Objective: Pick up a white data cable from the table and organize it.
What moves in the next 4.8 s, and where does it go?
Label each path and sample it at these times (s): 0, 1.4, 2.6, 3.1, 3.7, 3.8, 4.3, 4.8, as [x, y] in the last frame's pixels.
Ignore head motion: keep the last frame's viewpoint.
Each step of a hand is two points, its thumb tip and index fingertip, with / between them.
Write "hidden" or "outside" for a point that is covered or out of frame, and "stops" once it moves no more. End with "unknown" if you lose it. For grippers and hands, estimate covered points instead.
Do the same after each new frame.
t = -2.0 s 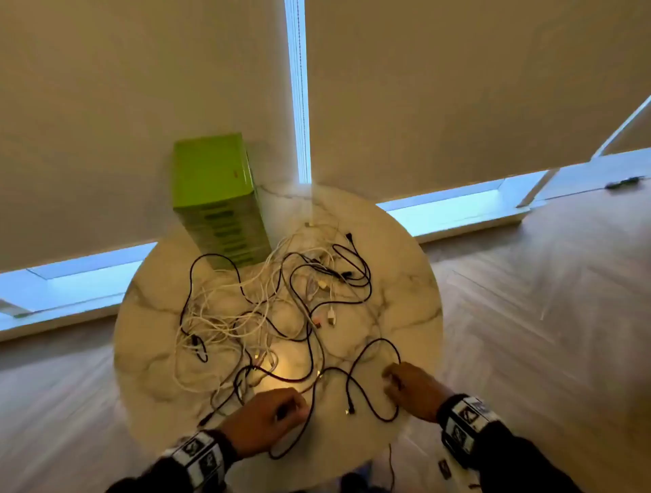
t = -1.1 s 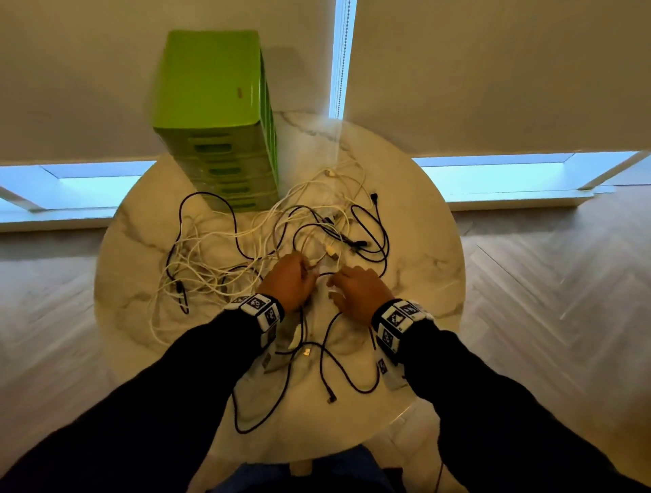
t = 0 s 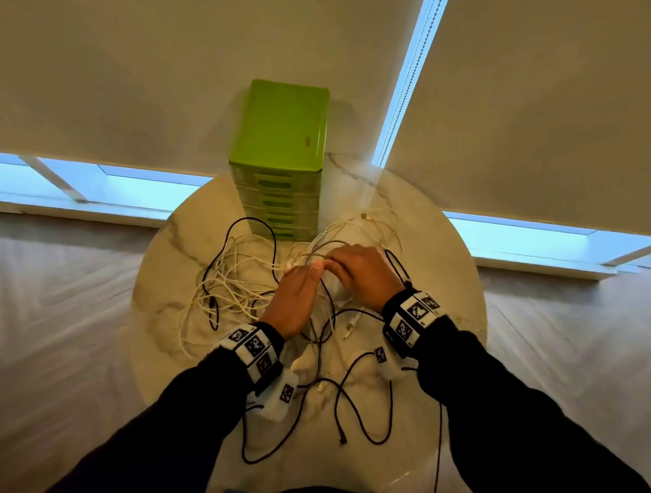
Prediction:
white cable with pink plug: [310, 260] [258, 275] [242, 261] [274, 244] [441, 357] [452, 379] [384, 353] [373, 327]
left hand: [320, 260]/[333, 270] [203, 209]/[225, 230] [198, 221]/[219, 229] [248, 222]/[276, 235] [445, 355]/[455, 374] [442, 349]/[449, 369] [402, 309]/[416, 335] [324, 235]/[338, 255]
right hand: [324, 261]/[324, 266] [328, 300]/[334, 317] [303, 271]/[308, 283] [289, 261]/[289, 267] [416, 392]/[423, 353] [425, 391]/[419, 383] [373, 387]/[380, 340] [448, 357]/[451, 371]

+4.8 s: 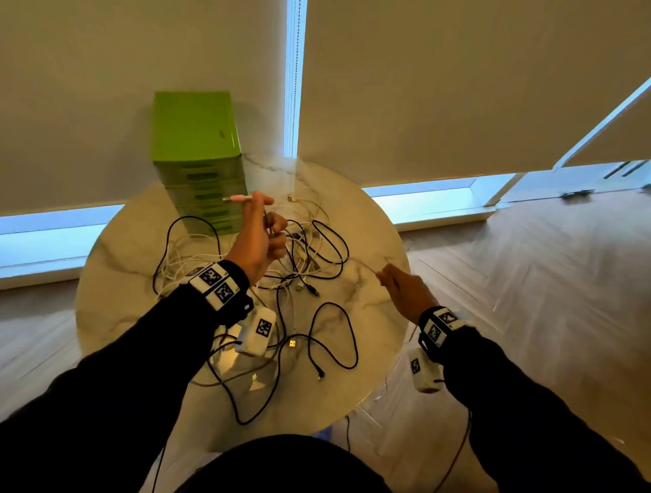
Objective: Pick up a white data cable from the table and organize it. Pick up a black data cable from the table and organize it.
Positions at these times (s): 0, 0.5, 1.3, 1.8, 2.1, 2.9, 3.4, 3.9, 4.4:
white cable with pink plug: [315, 254] [288, 290] [270, 301] [259, 284] [261, 280] [282, 286] [283, 297] [235, 259] [248, 264]
gray data cable: [291, 305] [291, 305] [260, 229] [269, 187] [274, 208] [283, 241] [261, 255] [242, 259] [250, 263]
left hand: [258, 194]/[273, 208] [258, 206]/[274, 216] [263, 240]/[274, 254] [235, 225]/[251, 234] [245, 211]/[265, 226] [283, 248]/[294, 250] [254, 228]/[280, 224] [153, 175]/[182, 191] [241, 230]/[264, 247]
right hand: [380, 273]/[385, 284] [348, 323]/[355, 324] [270, 224]/[270, 221] [286, 167]/[287, 177] [290, 217]/[290, 206] [286, 239]/[284, 241] [271, 248]/[268, 250] [308, 293]/[319, 314] [260, 264]/[255, 281]

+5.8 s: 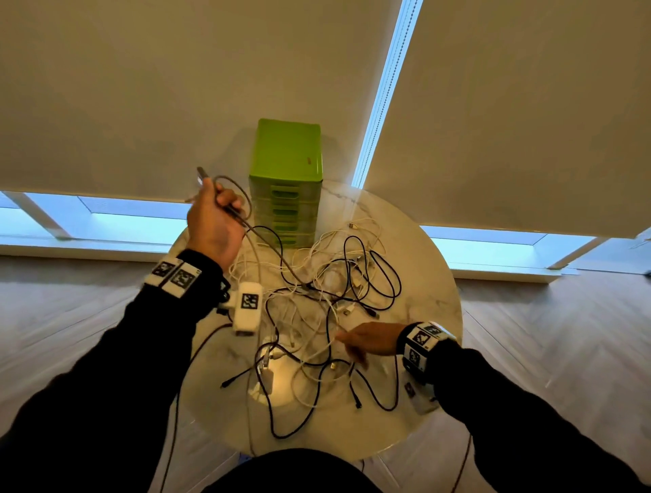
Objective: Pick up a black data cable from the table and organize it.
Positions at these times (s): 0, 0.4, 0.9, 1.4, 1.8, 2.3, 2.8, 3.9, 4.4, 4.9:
white cable with pink plug: [254, 259] [314, 274] [423, 323] [411, 348] [408, 355] [381, 342] [387, 304] [331, 324] [330, 324] [337, 314]
gray data cable: [242, 208] [313, 258] [429, 335] [457, 334] [408, 339] [413, 364] [392, 298] [347, 348] [350, 346] [353, 323]
black data cable: [270, 230] [270, 230] [270, 230] [270, 230] [270, 230] [270, 230] [270, 230] [270, 230] [344, 266] [317, 269]
left hand: [209, 182]/[221, 191] [306, 236]/[312, 245] [439, 287]/[439, 293] [421, 272]/[424, 290] [417, 275]/[425, 293] [395, 246]/[389, 263] [377, 268]/[365, 276] [330, 266]/[339, 283] [326, 271]/[335, 284] [333, 256]/[332, 259]
right hand: [333, 330]/[357, 359] [373, 285]/[376, 294] [434, 374]/[431, 326] [476, 401]/[473, 407] [410, 362]/[405, 324] [442, 367]/[444, 347] [388, 313]/[395, 329] [360, 280]/[348, 282] [359, 239]/[356, 238] [337, 268]/[330, 269]

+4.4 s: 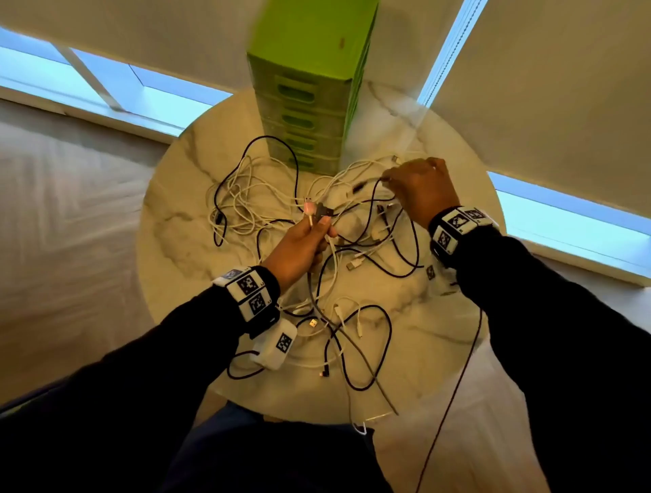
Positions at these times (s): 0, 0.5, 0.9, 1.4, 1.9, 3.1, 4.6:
white cable with pink plug: [310, 283] [317, 276] [292, 268] [229, 258] [254, 267] [234, 244] [224, 256]
gray data cable: [325, 315] [334, 292] [306, 292] [256, 285] [261, 303] [248, 289] [221, 287]
black data cable: [368, 208] [327, 206] [316, 233] [308, 198] [299, 200] [286, 171] [298, 163]
left hand: [324, 216]/[332, 235] [330, 200]/[331, 202] [284, 189]/[295, 215] [194, 111]/[211, 144] [264, 164]/[284, 193] [236, 132]/[238, 155] [240, 139]/[255, 129]
right hand: [388, 181]/[386, 179] [332, 218]/[325, 216] [322, 250]/[317, 277] [346, 217]/[344, 235] [281, 189]/[274, 190] [245, 193]/[248, 223] [276, 204]/[276, 209]

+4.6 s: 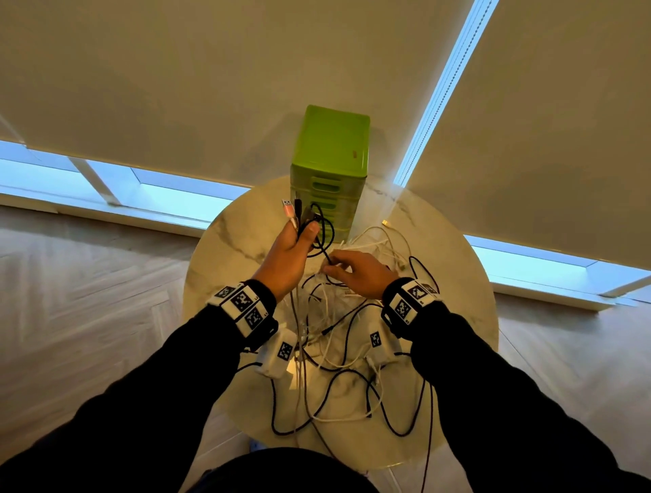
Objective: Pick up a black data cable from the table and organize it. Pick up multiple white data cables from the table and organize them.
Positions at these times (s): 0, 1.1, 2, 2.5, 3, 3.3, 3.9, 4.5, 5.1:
white cable with pink plug: [299, 310] [392, 331] [476, 428] [480, 399] [465, 378] [457, 389] [471, 389] [444, 306] [399, 338]
gray data cable: [299, 335] [387, 363] [472, 448] [487, 414] [473, 398] [466, 411] [473, 394] [446, 308] [413, 355]
black data cable: [323, 236] [439, 277] [516, 419] [496, 400] [478, 380] [501, 375] [473, 385] [448, 305] [413, 349]
left hand: [313, 222]/[315, 215] [431, 255]/[431, 262] [546, 381]/[541, 378] [501, 303]/[518, 328] [473, 288]/[486, 311] [483, 308]/[494, 334] [507, 308]/[505, 342] [439, 207]/[427, 224] [411, 254]/[403, 266]
right hand: [326, 267]/[324, 271] [403, 322]/[408, 319] [507, 432]/[485, 417] [525, 453]/[519, 461] [483, 354]/[474, 363] [504, 381]/[500, 388] [437, 392]/[438, 357] [453, 364]/[458, 357] [430, 316]/[425, 327]

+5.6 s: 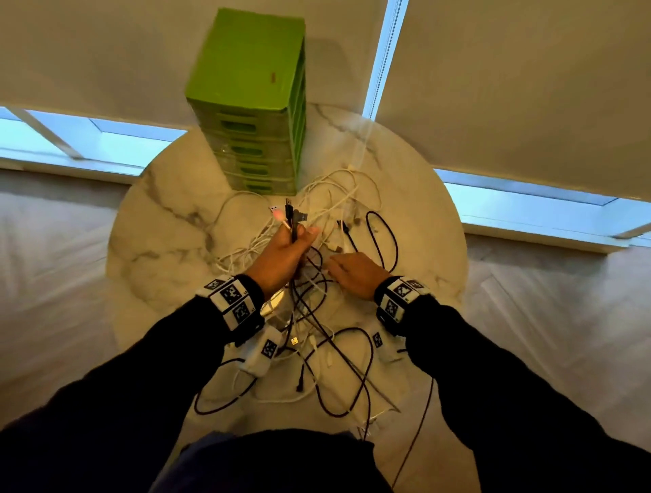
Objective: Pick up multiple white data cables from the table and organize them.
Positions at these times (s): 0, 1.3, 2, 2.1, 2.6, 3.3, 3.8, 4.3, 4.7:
white cable with pink plug: [302, 305] [271, 310] [242, 312] [240, 317] [175, 291] [216, 308] [222, 309] [230, 278] [210, 288]
gray data cable: [320, 327] [289, 335] [265, 352] [263, 351] [214, 361] [232, 353] [239, 348] [247, 330] [236, 339]
black data cable: [320, 325] [290, 330] [263, 344] [259, 342] [205, 333] [229, 328] [236, 335] [245, 317] [230, 320]
white data cable: [328, 260] [296, 245] [250, 271] [249, 274] [235, 258] [263, 224] [282, 204] [235, 237] [251, 240]
left hand: [316, 226]/[302, 243] [290, 222]/[289, 234] [237, 230]/[258, 208] [236, 231]/[264, 224] [127, 154]/[144, 187] [219, 203]/[223, 229] [255, 215]/[272, 250] [199, 166]/[233, 163] [181, 163]/[203, 188]
right hand: [328, 262]/[333, 276] [300, 243]/[311, 238] [252, 272]/[254, 279] [249, 282]/[253, 291] [301, 284]/[304, 301] [289, 223]/[305, 244] [304, 206]/[312, 225] [244, 271]/[249, 308] [315, 246]/[323, 277]

